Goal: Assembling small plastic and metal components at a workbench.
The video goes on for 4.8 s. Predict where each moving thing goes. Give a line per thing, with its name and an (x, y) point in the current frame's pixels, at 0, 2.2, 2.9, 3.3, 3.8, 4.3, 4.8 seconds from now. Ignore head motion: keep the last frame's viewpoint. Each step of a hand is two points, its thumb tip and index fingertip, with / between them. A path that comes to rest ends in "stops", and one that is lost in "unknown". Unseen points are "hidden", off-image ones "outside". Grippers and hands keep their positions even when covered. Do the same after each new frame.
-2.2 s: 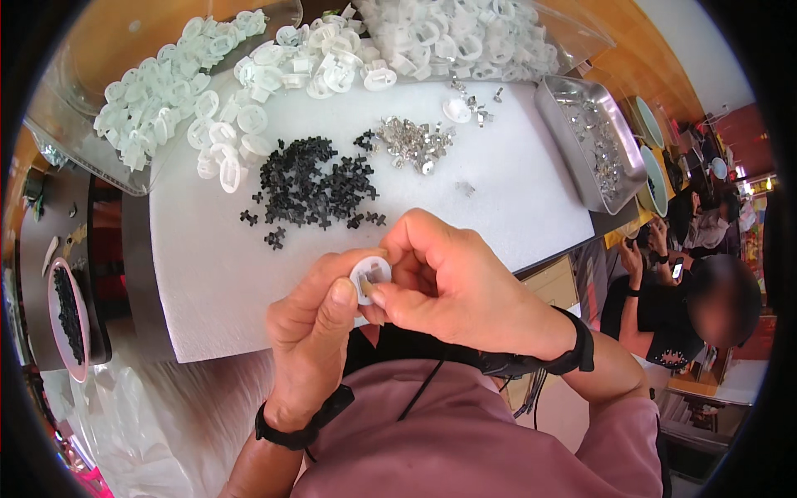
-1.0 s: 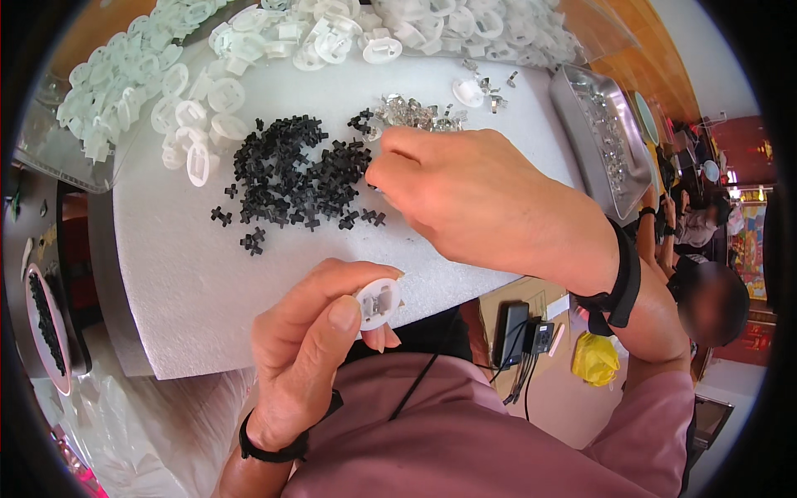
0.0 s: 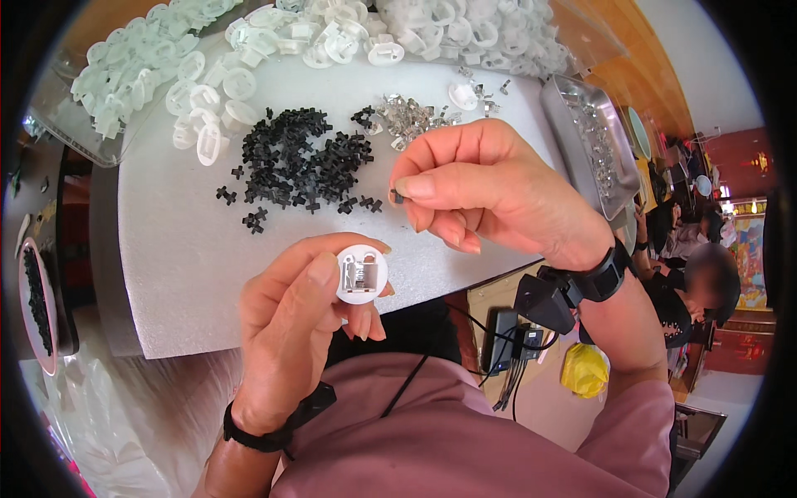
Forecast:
small black cross-shaped plastic piece: (396, 197) hidden hidden hidden (359, 273) (354, 271) (354, 283)
left hand: (315, 249)/(371, 246) (303, 217)/(361, 276) (317, 216)/(363, 276) (316, 218)/(369, 269) (330, 231)/(378, 256) (330, 233)/(374, 267) (323, 251)/(374, 262)
right hand: (412, 183)/(401, 198) (361, 258)/(356, 258) (369, 260)/(372, 256) (363, 269)/(377, 254) (392, 286)/(384, 261) (379, 273)/(394, 261) (375, 293)/(382, 261)

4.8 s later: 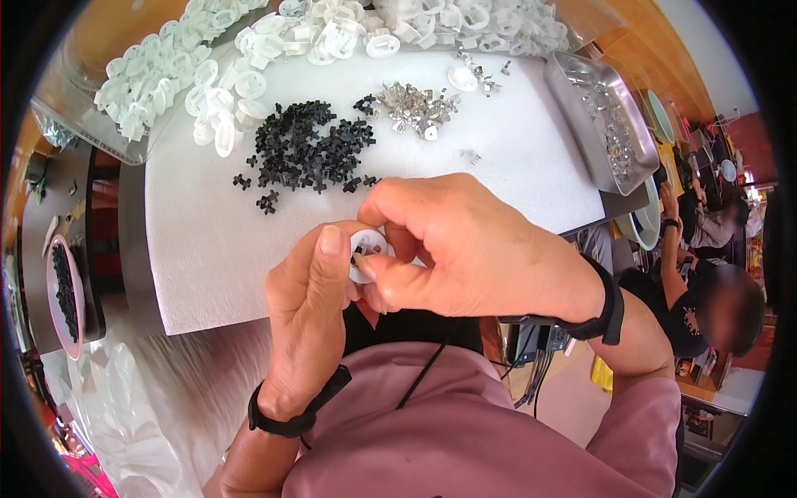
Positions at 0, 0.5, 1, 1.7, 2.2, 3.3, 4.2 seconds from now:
white round plastic housing: (369, 255) (374, 260) (375, 257) (355, 234) (352, 233) (352, 239) (367, 267)
small black cross-shaped plastic piece: (357, 254) (364, 254) (364, 253) (348, 236) (348, 239) (343, 235) hidden
left hand: (324, 220)/(378, 236) (341, 239)/(376, 236) (337, 235)/(376, 239) (314, 219)/(355, 201) (315, 221)/(359, 215) (304, 219)/(352, 201) (340, 240)/(335, 191)
right hand: (378, 265)/(387, 235) (384, 271)/(392, 234) (385, 264)/(386, 225) (370, 259)/(370, 231) (361, 254)/(359, 230) (368, 254)/(374, 208) (380, 284)/(389, 244)

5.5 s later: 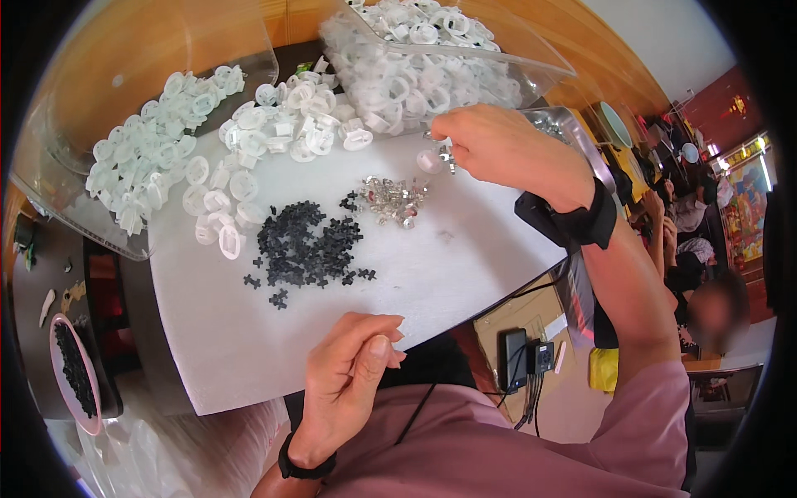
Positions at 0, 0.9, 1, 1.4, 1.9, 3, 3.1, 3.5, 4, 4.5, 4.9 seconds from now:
white round plastic housing: (430, 161) (430, 161) (430, 161) (419, 150) hidden (376, 326) (377, 325) (383, 331) (394, 319) (404, 283) (399, 281)
left hand: (385, 338)/(403, 327) (377, 331)/(396, 322) (381, 333)/(397, 318) (379, 332)/(394, 312) (371, 330)/(379, 300) (353, 324)/(362, 284) (342, 319)/(361, 283) (354, 337)/(365, 288) (352, 323)/(371, 298) (360, 271)/(396, 283) (355, 270)/(388, 278)
right hand: (459, 147)/(449, 140) (414, 153)/(425, 148) (414, 153)/(426, 150) (415, 151)/(432, 147) (415, 155)/(431, 151) (388, 308)/(400, 313) (387, 310)/(396, 315) (389, 319)/(398, 347) (412, 339)/(416, 349) (473, 241)/(458, 230) (462, 246)/(459, 235)

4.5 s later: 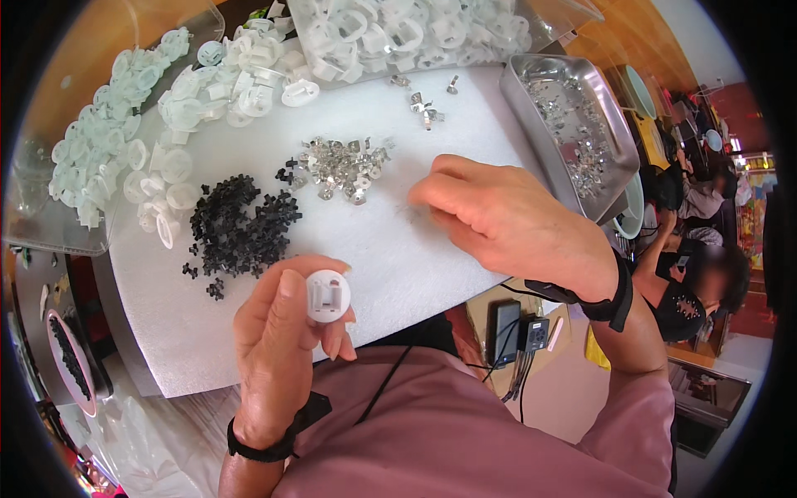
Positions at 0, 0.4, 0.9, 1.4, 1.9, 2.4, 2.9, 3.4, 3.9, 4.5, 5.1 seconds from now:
white round plastic housing: (326, 295) (323, 291) (321, 292) (318, 292) (324, 290) (321, 288) (316, 288) (315, 288) (314, 290) (310, 293) (299, 283)
tiny metal spring: hidden hidden hidden (414, 196) (372, 236) (318, 289) (311, 291) hidden hidden hidden hidden
left hand: (283, 270)/(341, 275) (280, 268)/(333, 268) (277, 276)/(326, 266) (271, 280)/(324, 269) (279, 278)/(331, 262) (280, 279)/(323, 267) (277, 283)/(316, 262) (289, 293)/(311, 263) (292, 298)/(305, 264) (294, 300)/(311, 263) (279, 290)/(304, 253)
right hand: (451, 218)/(431, 204) (437, 224)/(432, 211) (437, 193)/(436, 184) (444, 202)/(439, 194) (440, 188)/(443, 182) (355, 296)/(338, 293) (375, 303)/(332, 284) (337, 287)/(337, 290) (335, 296)/(335, 294) (333, 295)/(338, 302) (318, 290)/(323, 294)

